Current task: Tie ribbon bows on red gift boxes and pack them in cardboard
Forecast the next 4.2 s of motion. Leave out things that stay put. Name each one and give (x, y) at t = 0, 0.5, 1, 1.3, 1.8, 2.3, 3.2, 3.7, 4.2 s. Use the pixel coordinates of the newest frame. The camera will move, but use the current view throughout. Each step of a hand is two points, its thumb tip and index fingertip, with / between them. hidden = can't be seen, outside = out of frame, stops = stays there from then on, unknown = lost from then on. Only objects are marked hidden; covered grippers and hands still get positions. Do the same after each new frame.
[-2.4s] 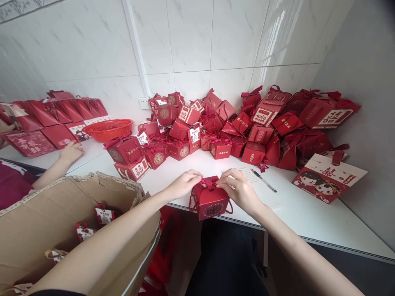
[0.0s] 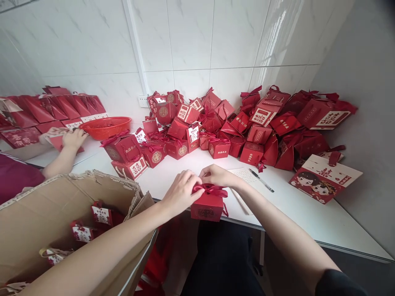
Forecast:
left hand: (201, 188)/(200, 186) (207, 191)/(208, 192) (207, 192)/(208, 192) (208, 192)/(209, 192) (207, 192)/(206, 194) (207, 191)/(207, 193) (203, 190)/(199, 196) (199, 193)/(191, 197) (198, 195)/(189, 197)
right hand: (198, 182)/(198, 184) (200, 176)/(202, 179) (216, 167)/(218, 180) (222, 183)/(225, 189) (209, 169)/(214, 172) (216, 168)/(219, 171) (217, 186)/(224, 194) (222, 189)/(230, 194) (215, 171)/(224, 177)

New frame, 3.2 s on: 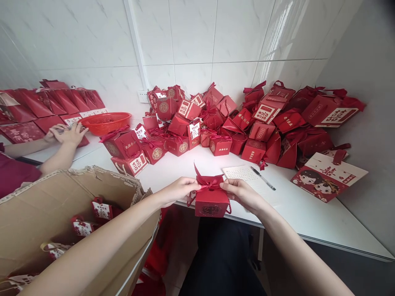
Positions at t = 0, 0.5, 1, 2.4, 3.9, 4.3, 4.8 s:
left hand: (205, 187)/(201, 193) (201, 190)/(192, 194) (200, 192)/(190, 194) (208, 189)/(212, 190) (206, 187)/(198, 194) (208, 186)/(201, 193) (207, 190)/(198, 196)
right hand: (219, 184)/(226, 191) (224, 186)/(231, 192) (218, 168)/(227, 175) (201, 163)/(203, 168) (213, 190)/(224, 198) (219, 184)/(226, 193) (222, 185)/(226, 195)

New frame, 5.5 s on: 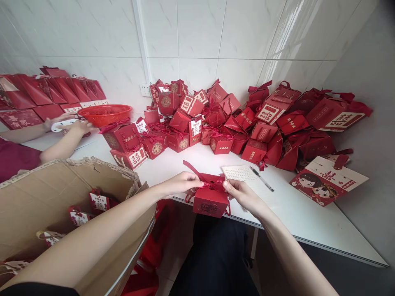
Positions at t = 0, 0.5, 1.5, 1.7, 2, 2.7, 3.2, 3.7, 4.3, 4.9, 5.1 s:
red gift box with ribbon bow: (210, 197) (212, 197) (200, 181) (203, 181) (207, 184) (205, 188) (205, 194) stops
left hand: (207, 184)/(203, 189) (207, 188)/(200, 191) (187, 169)/(187, 158) (200, 177)/(198, 166) (203, 189)/(203, 171) (197, 179)/(203, 172) (199, 177)/(206, 179) (203, 182)/(207, 186) (204, 182)/(213, 179) stops
right hand: (221, 181)/(227, 194) (223, 185)/(227, 191) (208, 235)/(204, 235) (217, 213)/(219, 227) (198, 203)/(199, 217) (208, 203)/(205, 219) (196, 220)/(188, 233) (232, 202)/(237, 195) (224, 213)/(217, 208) (220, 236)/(212, 228) (237, 216)/(228, 224)

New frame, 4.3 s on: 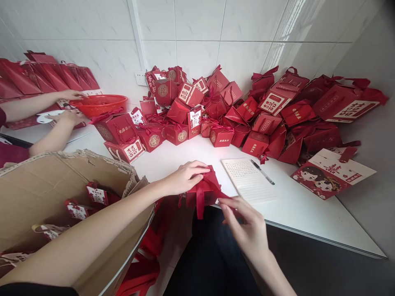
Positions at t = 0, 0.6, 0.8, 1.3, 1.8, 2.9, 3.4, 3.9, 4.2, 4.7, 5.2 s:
red gift box with ribbon bow: (203, 188) (203, 188) (203, 188) (202, 187) (203, 186) (204, 186) (205, 185) (205, 183) (221, 172) (240, 186) (239, 189)
left hand: (202, 176)/(212, 172) (202, 176)/(211, 173) (203, 175)/(212, 173) (203, 175)/(212, 172) (204, 176)/(213, 174) (196, 167)/(188, 175) (195, 163)/(190, 173) (198, 168)/(191, 174) (207, 167)/(201, 172) (236, 233)/(208, 175) (237, 232)/(239, 241)
right hand: (224, 208)/(216, 203) (219, 230)/(211, 221) (236, 210)/(227, 218) (230, 188)/(228, 200) (213, 214)/(215, 231) (211, 167)/(217, 176) (218, 169)/(219, 165) (207, 198)/(220, 161) (216, 192)/(246, 155) (228, 205)/(305, 171) (227, 204)/(298, 175)

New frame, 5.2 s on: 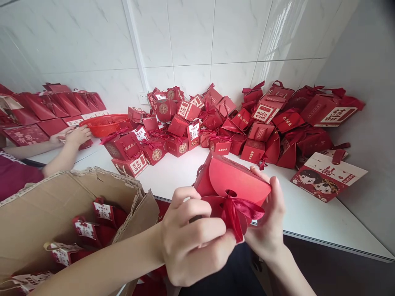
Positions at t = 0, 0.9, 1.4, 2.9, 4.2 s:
red gift box with ribbon bow: (231, 195) (229, 197) (231, 198) (230, 198) (225, 208)
left hand: (229, 231)/(231, 238) (227, 231)/(232, 236) (227, 230)/(232, 239) (229, 229)/(234, 237) (222, 217)/(224, 175)
right hand: (225, 210)/(277, 180) (222, 223)/(271, 173) (224, 225)/(274, 173) (224, 226)/(271, 173) (234, 207)/(237, 169)

